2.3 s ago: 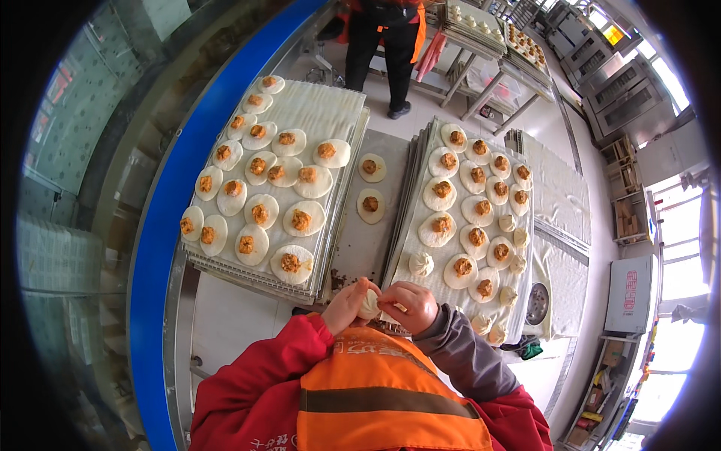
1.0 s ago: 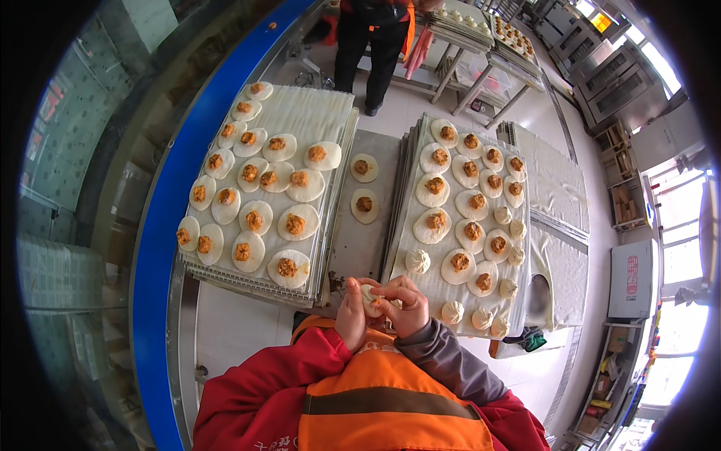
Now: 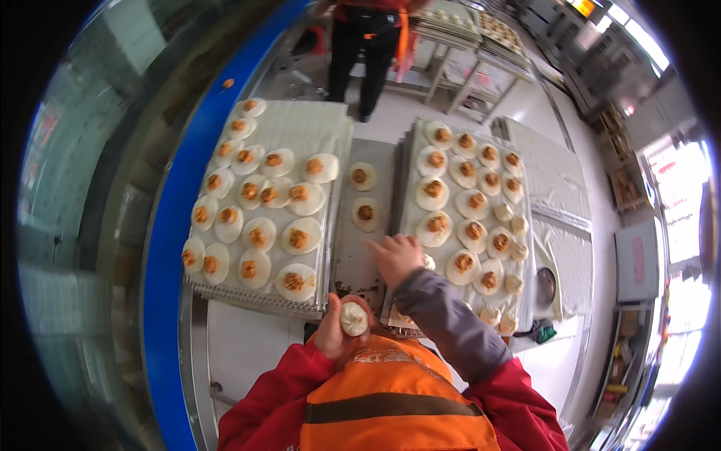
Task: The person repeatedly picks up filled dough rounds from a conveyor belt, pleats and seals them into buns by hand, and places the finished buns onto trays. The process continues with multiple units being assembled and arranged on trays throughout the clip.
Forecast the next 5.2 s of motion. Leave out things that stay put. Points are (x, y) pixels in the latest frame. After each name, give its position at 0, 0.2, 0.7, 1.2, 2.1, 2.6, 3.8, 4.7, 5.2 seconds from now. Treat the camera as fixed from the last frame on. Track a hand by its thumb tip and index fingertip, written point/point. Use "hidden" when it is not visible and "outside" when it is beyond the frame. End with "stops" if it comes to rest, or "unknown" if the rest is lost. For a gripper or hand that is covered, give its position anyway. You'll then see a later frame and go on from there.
pleated white bun: (354, 319) (345, 314) (367, 305) (406, 307) (385, 321) (412, 312) (420, 310) (405, 308) (361, 276)
left hand: (325, 294)/(363, 310) (321, 288)/(354, 305) (349, 276)/(379, 295) (387, 279)/(416, 300) (361, 287)/(403, 315) (401, 277)/(426, 305) (400, 287)/(430, 294) (373, 297)/(410, 290) (310, 273)/(350, 248)
right hand: (382, 260)/(372, 241) (393, 275)/(387, 242) (513, 337)/(527, 333) (509, 340)/(513, 334) (389, 325)/(389, 319) (545, 285)/(546, 281) (433, 310)/(431, 304) (423, 320)/(424, 294) (366, 289)/(344, 251)

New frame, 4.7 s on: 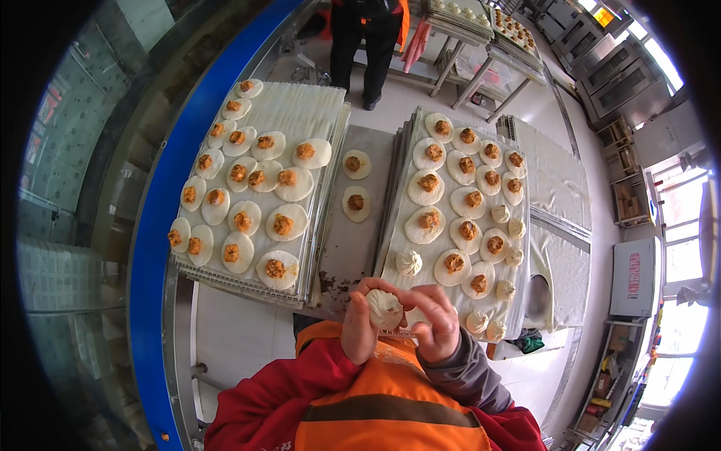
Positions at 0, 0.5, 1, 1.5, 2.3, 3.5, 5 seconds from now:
pleated white bun: (383, 309) (342, 270) (343, 94) (329, 93) stops
dough round with filling: (453, 266) (453, 266) (453, 266) (453, 266) (448, 266) (442, 298) hidden
left hand: (349, 294)/(392, 289) (287, 263)/(333, 239) (196, 335)/(216, 321) (283, 298)/(296, 292) (447, 265)/(439, 248) (446, 284)/(452, 285) (184, 214)/(193, 193)
right hand: (401, 323)/(405, 296) (345, 284)/(324, 242) (336, 104)/(347, 85) (431, 177)/(422, 150) (491, 318)/(491, 303) (458, 294)/(454, 283) (395, 250)/(394, 237)

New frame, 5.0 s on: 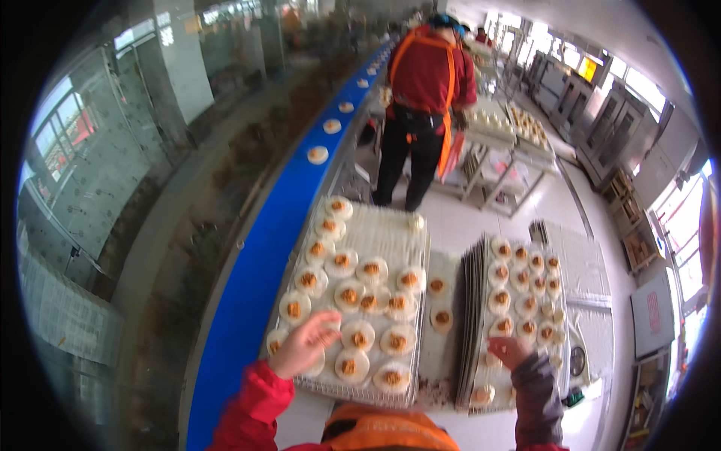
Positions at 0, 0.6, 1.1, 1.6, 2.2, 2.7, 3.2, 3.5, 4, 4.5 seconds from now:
dough round with filling: (318, 154) (318, 154) (277, 214) (253, 248) (240, 298) (227, 349) (359, 209) (371, 216) (365, 218) (365, 218)
dough round with filling: (332, 126) (332, 126) (332, 126) (255, 192) (252, 229) (253, 259) (389, 218) stops
dough round with filling: (363, 83) (363, 83) (363, 83) (363, 83) (363, 83) (363, 83) (363, 83) (363, 83) (289, 224) (276, 265)
left hand: (335, 339)/(340, 320) (258, 291)/(265, 283) (275, 231)/(271, 232) (266, 274)/(260, 265) (252, 329)/(239, 318) (233, 361)/(231, 356) (359, 211)/(359, 206) (378, 222)/(367, 208) (275, 224)/(269, 223) (268, 271)/(261, 265)
right hand: (491, 351)/(488, 341) (422, 309)/(417, 299) (356, 241)/(350, 238) (301, 207)/(299, 200) (271, 251)/(278, 239) (259, 286)/(254, 270) (390, 230)/(387, 223) (396, 229)/(390, 218) (374, 208)/(369, 203) (325, 197)/(325, 195)

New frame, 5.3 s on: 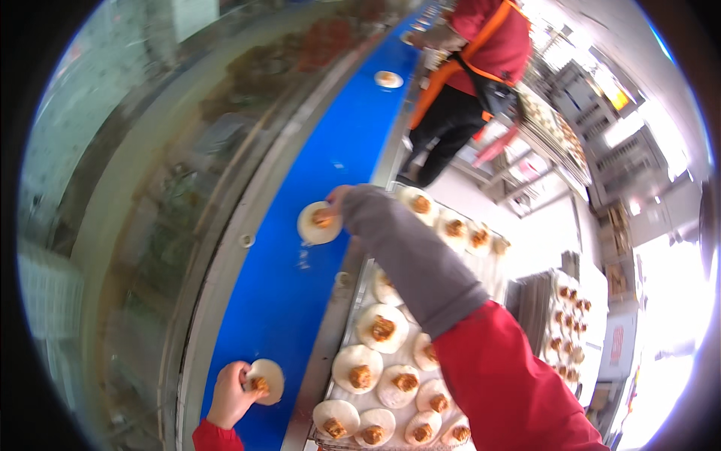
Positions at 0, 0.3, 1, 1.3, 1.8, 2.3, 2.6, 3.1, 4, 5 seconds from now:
dough round with filling: (264, 381) (257, 415) (286, 383) (455, 269) stops
dough round with filling: (320, 222) (304, 263) (412, 303) (482, 271) (470, 273) stops
dough round with filling: (389, 79) (389, 79) (389, 79) (389, 79) (389, 79) (288, 279) (277, 322) (253, 393) (467, 269) (499, 279)
left hand: (265, 394)/(249, 370) (255, 423)/(233, 397) (272, 382)/(271, 354) (456, 269)/(448, 254) (420, 256)/(414, 234) (278, 291)/(268, 278) (274, 332)/(255, 317) (250, 383)/(238, 366) (478, 270)/(467, 256) (555, 400)/(549, 381)
right hand: (323, 223)/(334, 202) (302, 270)/(303, 244) (381, 316)/(367, 291) (465, 272)/(461, 259) (473, 275)/(481, 254) (471, 303)/(466, 286) (457, 324)/(450, 307) (476, 348)/(470, 330) (555, 374)/(555, 359) (548, 444)/(551, 440)

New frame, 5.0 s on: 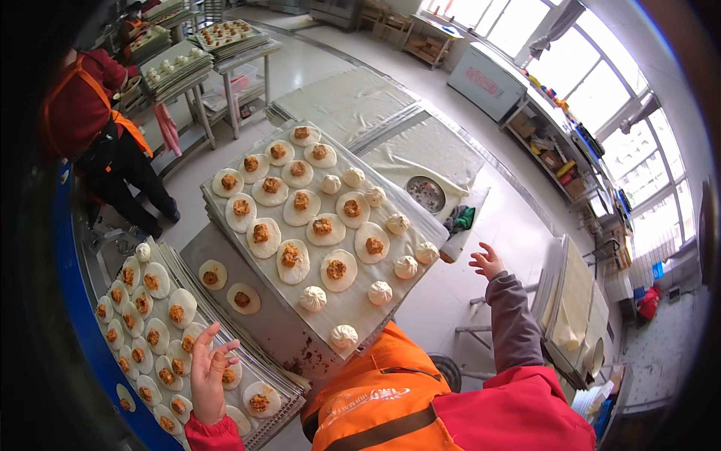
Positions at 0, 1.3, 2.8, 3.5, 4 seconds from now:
dough round with filling: (372, 244) (372, 244) (369, 246) (386, 240) hidden
black and green cloth: (460, 219) (467, 243) (459, 235) stops
left hand: (222, 348)/(217, 324) (494, 232)/(483, 225) (375, 256)/(351, 243) (393, 250)/(385, 236) (396, 356)/(390, 336)
right hand: (475, 254)/(478, 243) (478, 243)/(461, 252) (428, 320)/(426, 323) (467, 273)/(459, 264) (393, 338)/(384, 336)

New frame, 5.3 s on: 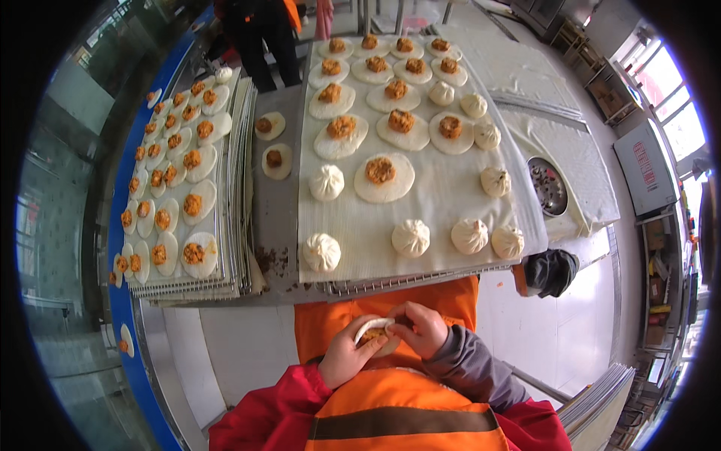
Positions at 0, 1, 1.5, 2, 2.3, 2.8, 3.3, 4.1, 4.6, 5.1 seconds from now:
dough round with filling: (376, 336) (382, 331) (381, 332) (382, 323) (384, 325) (384, 317) (370, 320) (374, 323) (386, 321) (389, 327)
left hand: (384, 338)/(382, 322) (382, 324)/(390, 313) (382, 331)/(391, 324) (381, 322)/(388, 308) (387, 321)/(395, 323) (382, 319)/(390, 307) (371, 312)/(377, 307) (403, 323)/(393, 318) (391, 300)/(407, 310) (378, 308)/(402, 316)
right hand: (392, 328)/(392, 319) (394, 324)/(393, 316) (391, 331)/(386, 319) (394, 322)/(390, 312) (395, 322)/(391, 314) (392, 325)/(387, 312) (381, 327)/(383, 317) (411, 328)/(410, 317) (411, 329)/(410, 319) (402, 331)/(403, 326)

